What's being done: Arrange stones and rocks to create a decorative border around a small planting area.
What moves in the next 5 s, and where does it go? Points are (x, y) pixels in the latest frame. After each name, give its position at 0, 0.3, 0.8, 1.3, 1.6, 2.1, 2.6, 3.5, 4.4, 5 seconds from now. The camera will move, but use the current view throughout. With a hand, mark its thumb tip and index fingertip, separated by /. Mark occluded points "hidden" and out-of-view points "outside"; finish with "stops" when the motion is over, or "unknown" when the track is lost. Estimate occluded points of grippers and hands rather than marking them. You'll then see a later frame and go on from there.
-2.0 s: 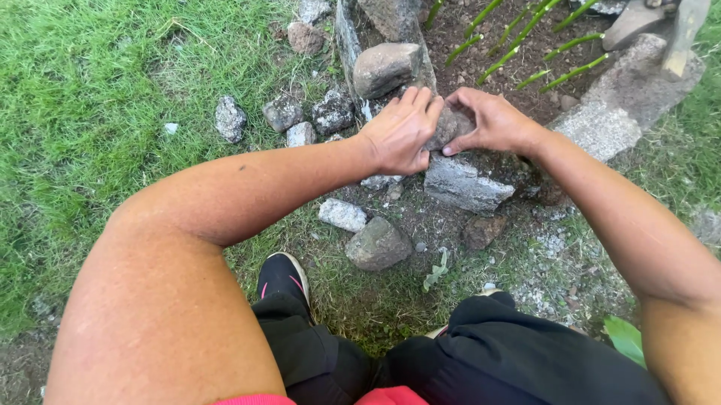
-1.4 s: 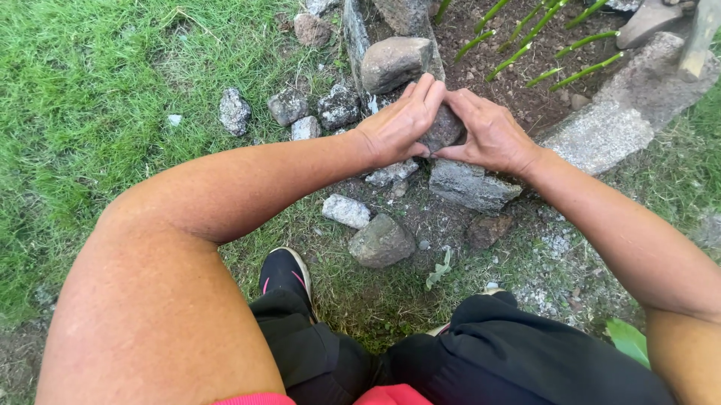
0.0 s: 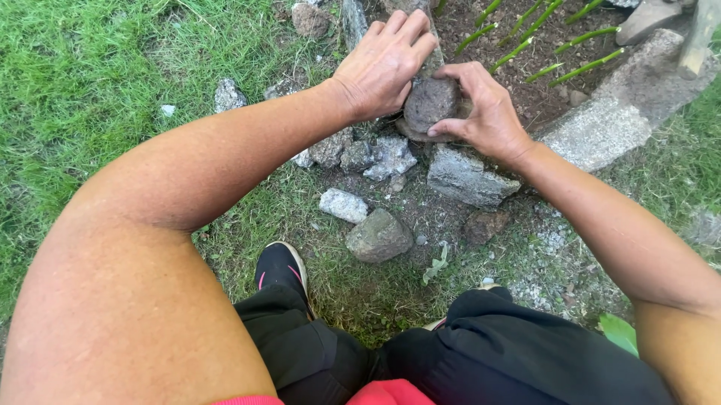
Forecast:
round pinkish-grey stone: (430, 105) (431, 103) (429, 105) (429, 106) (429, 107) (431, 104) (434, 105) (444, 96) (453, 95) (444, 94)
left hand: (403, 74)/(425, 44) (401, 79)/(433, 38) (407, 117)/(430, 54) (409, 119)/(433, 55) (408, 120)/(435, 57) (415, 110)/(419, 61) (420, 86)/(426, 59) (428, 113)/(431, 73) (438, 87)/(437, 76) (430, 83)/(442, 66)
right hand: (427, 136)/(435, 75) (427, 138)/(440, 62) (427, 133)/(440, 73) (426, 135)/(438, 76) (425, 135)/(436, 75) (421, 135)/(437, 76) (421, 131)/(438, 81) (431, 122)/(450, 76) (432, 114)/(450, 74) (451, 118)/(461, 82)

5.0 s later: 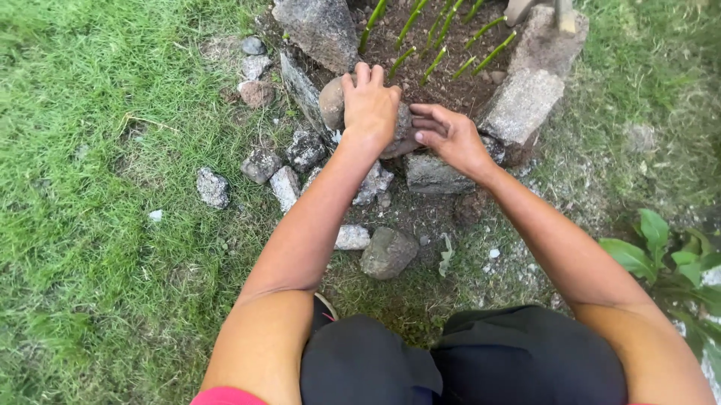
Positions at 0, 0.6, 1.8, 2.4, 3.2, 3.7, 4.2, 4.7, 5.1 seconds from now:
greenish-grey rock: (389, 253) (389, 253) (389, 253) (389, 253) (391, 245) (414, 212) (432, 197) (400, 223) (397, 222)
left hand: (385, 115)/(389, 98) (379, 117)/(402, 97) (391, 126)/(408, 94) (390, 133)/(399, 92) (388, 133)/(403, 89) (423, 128)/(430, 119) (414, 140)/(434, 136) (386, 250)/(377, 197) (390, 249)/(375, 205)
right hand: (415, 138)/(411, 106) (433, 160)/(420, 144) (436, 165)/(425, 156) (430, 170)/(422, 159) (406, 269)/(384, 219) (424, 231)/(418, 188) (437, 214)/(441, 167) (409, 234)/(407, 194) (406, 238)/(403, 194)

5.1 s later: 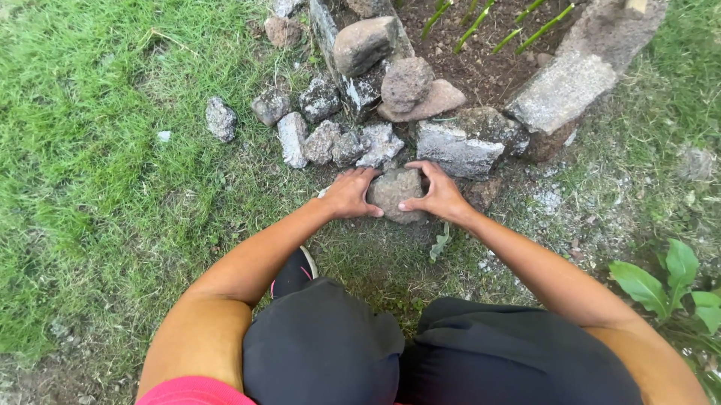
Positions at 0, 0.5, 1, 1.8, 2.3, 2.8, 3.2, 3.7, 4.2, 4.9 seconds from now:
greenish-grey rock: (397, 195) (400, 192) (401, 192) (396, 189) (406, 189) (412, 177) (414, 178) (414, 177) (413, 182) (404, 170)
left hand: (381, 219)/(377, 172) (384, 215)/(377, 172) (390, 213)/(378, 172) (384, 211)/(375, 175) (394, 213)/(380, 173) (406, 202)/(384, 167) (410, 201)/(386, 170) (406, 196)/(382, 165) (408, 201)/(383, 170) (403, 196)/(379, 160)
right hand: (400, 212)/(409, 166) (410, 210)/(429, 177) (412, 210)/(425, 183) (407, 209)/(421, 177) (418, 206)/(424, 172) (426, 190)/(432, 158) (421, 191)/(430, 158) (423, 191)/(433, 160) (420, 192)/(429, 162) (413, 184)/(424, 149)

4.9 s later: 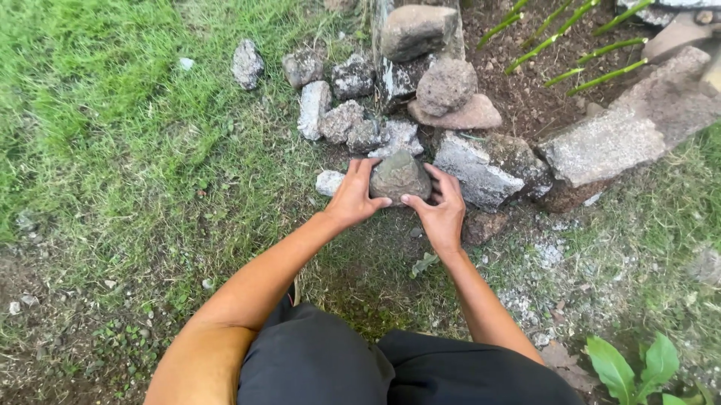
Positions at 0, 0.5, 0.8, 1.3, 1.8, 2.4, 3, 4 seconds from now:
greenish-grey rock: (400, 179) (402, 179) (402, 179) (408, 181) (433, 187) (449, 194) (451, 199) (499, 192)
left hand: (390, 205)/(378, 159) (395, 202)/(377, 161) (395, 202)/(378, 161) (399, 205)/(385, 162) (424, 213)/(411, 165) (439, 220)/(428, 170) (442, 223)/(431, 173) (485, 215)/(477, 163)
right hand: (404, 196)/(428, 163) (408, 198)/(430, 170) (410, 198)/(429, 171) (412, 201)/(434, 171) (438, 210)/(466, 178) (454, 219)/(485, 189) (457, 222)/(485, 193) (501, 216)/(536, 188)

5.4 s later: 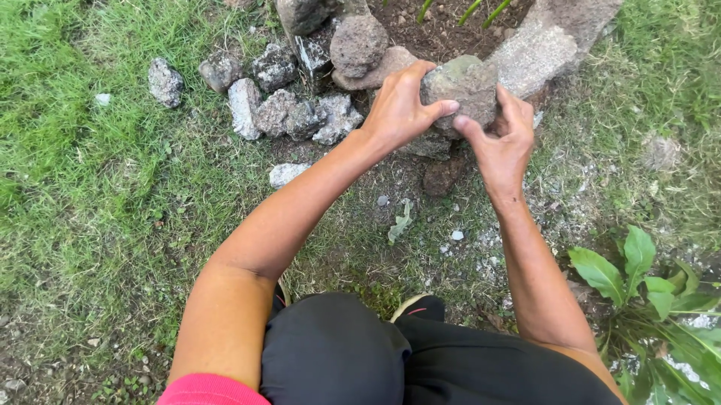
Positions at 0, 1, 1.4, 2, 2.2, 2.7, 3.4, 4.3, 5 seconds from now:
greenish-grey rock: (462, 93) (444, 96) (442, 98) (444, 96) (441, 97) (439, 96) (441, 97) (431, 108) (403, 162)
left hand: (458, 107)/(434, 63) (363, 54)/(386, 41) (381, 85)/(410, 64) (433, 125)/(428, 66) (434, 122)/(430, 66) (432, 122)/(429, 66) (434, 118)/(428, 64) (427, 130)/(423, 76) (395, 187)/(399, 143)
right hand: (457, 120)/(497, 83) (428, 131)/(462, 62) (430, 131)/(463, 66) (433, 128)/(467, 63) (430, 131)/(459, 61) (426, 132)/(455, 67) (427, 128)/(451, 70) (420, 137)/(442, 82) (390, 186)/(410, 146)

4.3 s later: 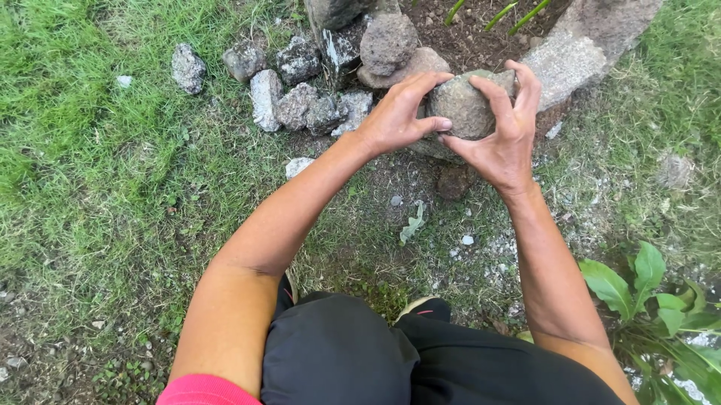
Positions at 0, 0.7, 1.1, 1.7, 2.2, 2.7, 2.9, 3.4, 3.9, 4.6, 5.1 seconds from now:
greenish-grey rock: (465, 106) (432, 158) (403, 175) (399, 178) (400, 185) stops
small oblong white stone: (299, 168) (299, 168) (299, 168) (316, 173) (339, 168) (371, 162) (387, 144) (346, 154) (306, 169) (282, 181) (265, 191)
left hand: (452, 128)/(451, 74) (414, 184)/(421, 140) (391, 193)/(393, 158) (306, 186)/(311, 160) (345, 186)/(349, 154) (383, 164)/(384, 145) (399, 147)/(398, 122) (351, 159)/(348, 140) (327, 169)/(318, 150) (324, 174)/(317, 143) (323, 179)/(315, 145)
right hand: (443, 135)/(472, 81) (409, 182)/(433, 144) (390, 200)/(410, 158) (390, 200)/(404, 161) (385, 198)/(395, 151) (399, 168)/(406, 139) (418, 150)/(428, 126) (374, 155)/(376, 139) (346, 174)/(336, 153) (345, 174)/(329, 146) (344, 178)/(330, 147)

